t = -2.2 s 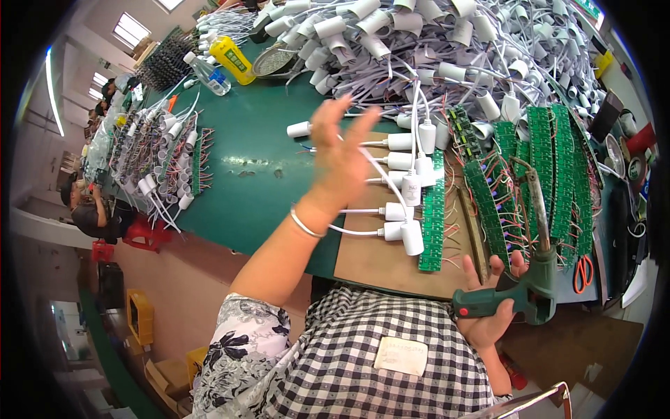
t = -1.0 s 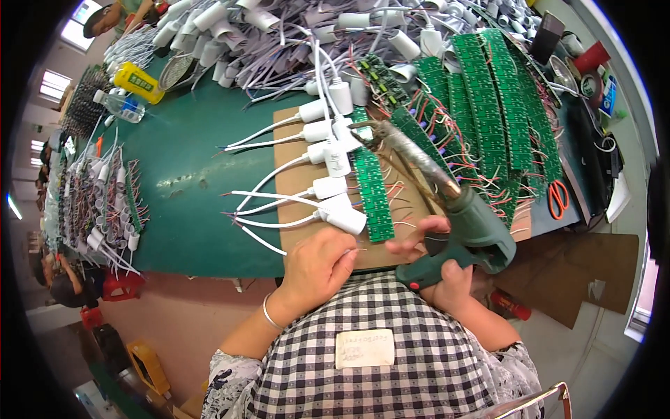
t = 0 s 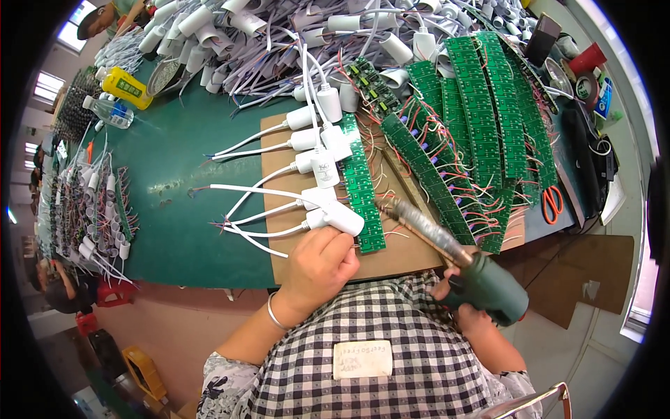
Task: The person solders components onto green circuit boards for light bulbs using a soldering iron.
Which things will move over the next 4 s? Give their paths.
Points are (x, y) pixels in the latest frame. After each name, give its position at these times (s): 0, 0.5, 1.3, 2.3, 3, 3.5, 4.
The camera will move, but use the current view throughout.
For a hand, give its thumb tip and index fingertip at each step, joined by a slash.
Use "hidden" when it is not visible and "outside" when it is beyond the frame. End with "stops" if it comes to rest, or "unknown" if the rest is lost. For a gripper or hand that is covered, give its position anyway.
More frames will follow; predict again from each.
green soldering gun: (479, 275) (459, 291) (445, 289) (459, 290) (460, 289) (452, 290) (448, 290)
right hand: (451, 302)/(450, 270) (445, 312)/(444, 290) (438, 313)/(442, 285) (442, 311)/(441, 296) (447, 313)/(445, 293) (441, 312)/(439, 296) (441, 312)/(439, 297)

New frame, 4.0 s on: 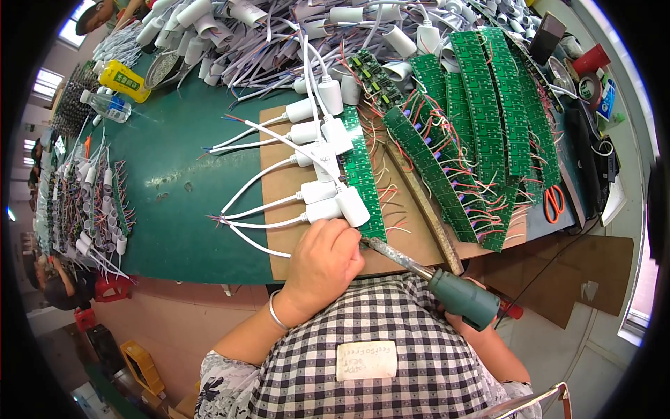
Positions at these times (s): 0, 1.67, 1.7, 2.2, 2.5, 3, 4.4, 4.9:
green soldering gun: (448, 288) (521, 253) (520, 252) (530, 245) (534, 236) (532, 236) (560, 240) (565, 246)
green circuit board with white sockets attached: (361, 179) (288, 215) (290, 213) (278, 189) (161, 240) (49, 265) (139, 183) (139, 183)
white lamp socket with cable: hidden (226, 245) (225, 243) (211, 223) hidden hidden (137, 235) (137, 235)
green circuit board strip with wires: (431, 173) (431, 173) (431, 173) (431, 173) (431, 173) (431, 173) (431, 173) (443, 192)
left hand: (350, 248)/(353, 241) (227, 254)/(225, 249) (240, 253)/(238, 249) (278, 216)/(269, 189) (176, 244)/(168, 203) (33, 227)/(28, 222) (357, 145)/(375, 133) (431, 177)/(443, 183)
right hand: (441, 310)/(439, 295) (502, 281)/(488, 249) (502, 281)/(487, 248) (514, 266)/(503, 239) (518, 267)/(506, 233) (518, 262)/(496, 226) (549, 263)/(527, 227) (549, 270)/(530, 231)

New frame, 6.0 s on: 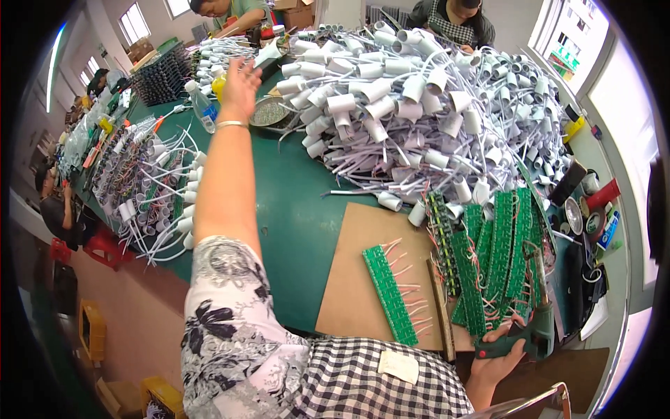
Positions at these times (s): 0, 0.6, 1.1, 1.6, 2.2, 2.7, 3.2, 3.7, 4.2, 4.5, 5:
green soldering gun: (541, 323) (540, 315) (539, 308) (538, 315) (530, 320) (527, 321) (522, 306) (445, 285) (417, 288) (424, 283) (474, 294)
white lamp socket with cable: hidden hidden hidden hidden hidden (229, 174) (293, 253) (378, 318) (365, 293) (357, 279) (346, 258)
tangled heap of white lamp sockets: (387, 110) (390, 115) (394, 117) (387, 131) (381, 144) stops
left hand: (231, 58)/(245, 57) (331, 45)/(339, 49) (309, 91)/(310, 88) (330, 136)/(316, 126) (292, 145)/(289, 131) (232, 178)/(233, 172) (282, 260)/(283, 238) (379, 325)/(390, 307) (393, 318)/(400, 314) (388, 315)/(394, 310) (352, 258)/(352, 253)
right hand: (527, 340)/(521, 315) (524, 332)/(520, 314) (522, 331)/(514, 309) (522, 335)/(510, 306) (515, 341)/(503, 313) (509, 343)/(502, 311) (506, 335)/(487, 313) (416, 320)/(419, 305) (397, 322)/(406, 308) (401, 319)/(407, 305) (451, 324)/(456, 299)

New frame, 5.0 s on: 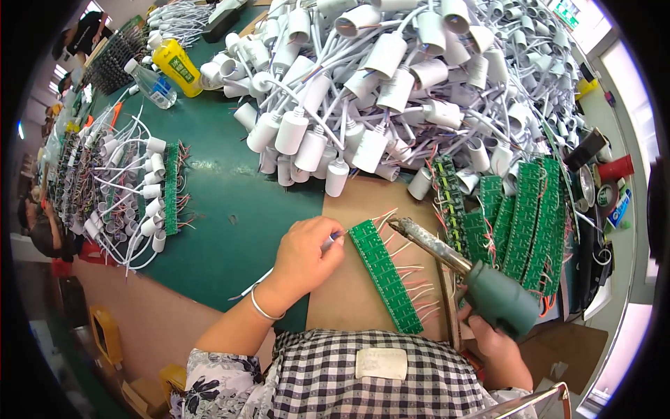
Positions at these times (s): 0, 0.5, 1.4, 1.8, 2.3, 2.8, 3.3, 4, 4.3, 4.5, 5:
green soldering gun: (486, 285) (443, 284) (437, 281) (428, 279) (478, 262) (464, 268) (483, 260) (448, 278) (446, 279) (442, 279) (439, 277)
white lamp socket with cable: (331, 242) (333, 235) (337, 234) (338, 234) (339, 228) (344, 211) (346, 215) (348, 220) (351, 222) hidden hidden
left hand: (338, 241)/(337, 235) (339, 234)/(338, 229) (339, 233)/(340, 229) (339, 233)/(339, 229) (341, 230)/(340, 224) (346, 217)/(342, 213) (347, 222)/(347, 217) (354, 221)/(353, 214) stops
right hand: (458, 320)/(465, 290) (430, 312)/(426, 299) (428, 315)/(427, 296) (422, 315)/(429, 278) (460, 306)/(459, 260) (450, 309)/(450, 266) (467, 303)/(462, 284) (435, 317)/(435, 298) (431, 318)/(432, 300) (430, 319)/(430, 299) (429, 314)/(430, 294)

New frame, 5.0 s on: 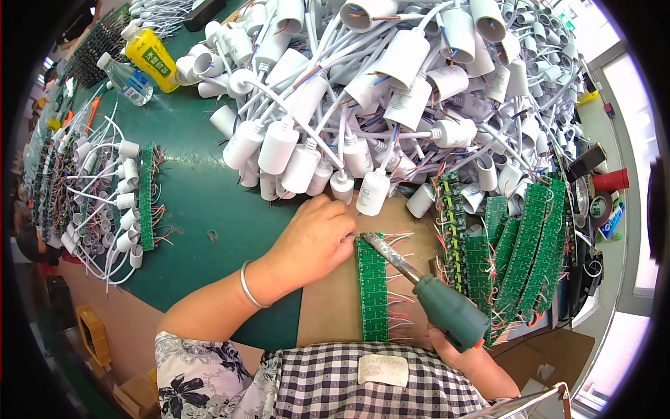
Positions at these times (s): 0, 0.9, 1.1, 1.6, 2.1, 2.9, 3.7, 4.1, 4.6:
green soldering gun: (434, 296) (448, 295) (467, 291) (459, 294) (459, 294) (458, 293) (439, 295) (435, 293) (455, 291)
right hand: (423, 334)/(425, 314) (425, 332)/(428, 312) (444, 331)/(444, 290) (440, 329)/(439, 293) (438, 330)/(438, 294) (439, 330)/(438, 294) (430, 330)/(430, 306) (424, 331)/(425, 312) (437, 329)/(436, 295)

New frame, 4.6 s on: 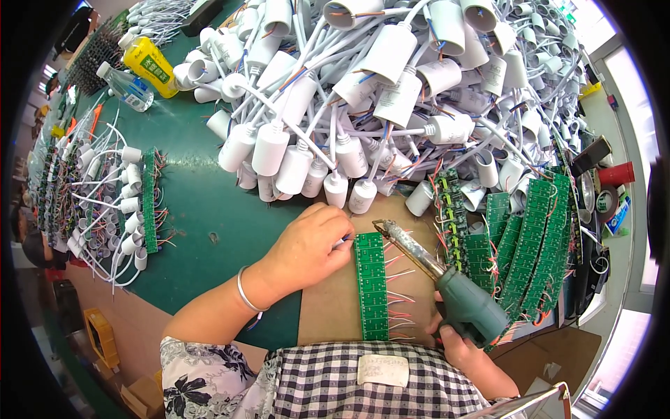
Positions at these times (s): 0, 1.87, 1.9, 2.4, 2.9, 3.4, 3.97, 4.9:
green soldering gun: (456, 290) (455, 288) (455, 288) (455, 288) (454, 289) (440, 295) (428, 301) (469, 289)
white lamp socket with cable: (339, 243) (339, 244) (338, 244) (338, 244) (330, 231) hidden hidden hidden
right hand: (438, 329)/(437, 294) (440, 328)/(439, 292) (439, 328)/(439, 292) (438, 329)/(440, 292) (438, 330)/(441, 292) (430, 331)/(431, 310) (422, 335)/(427, 306) (445, 329)/(454, 292)

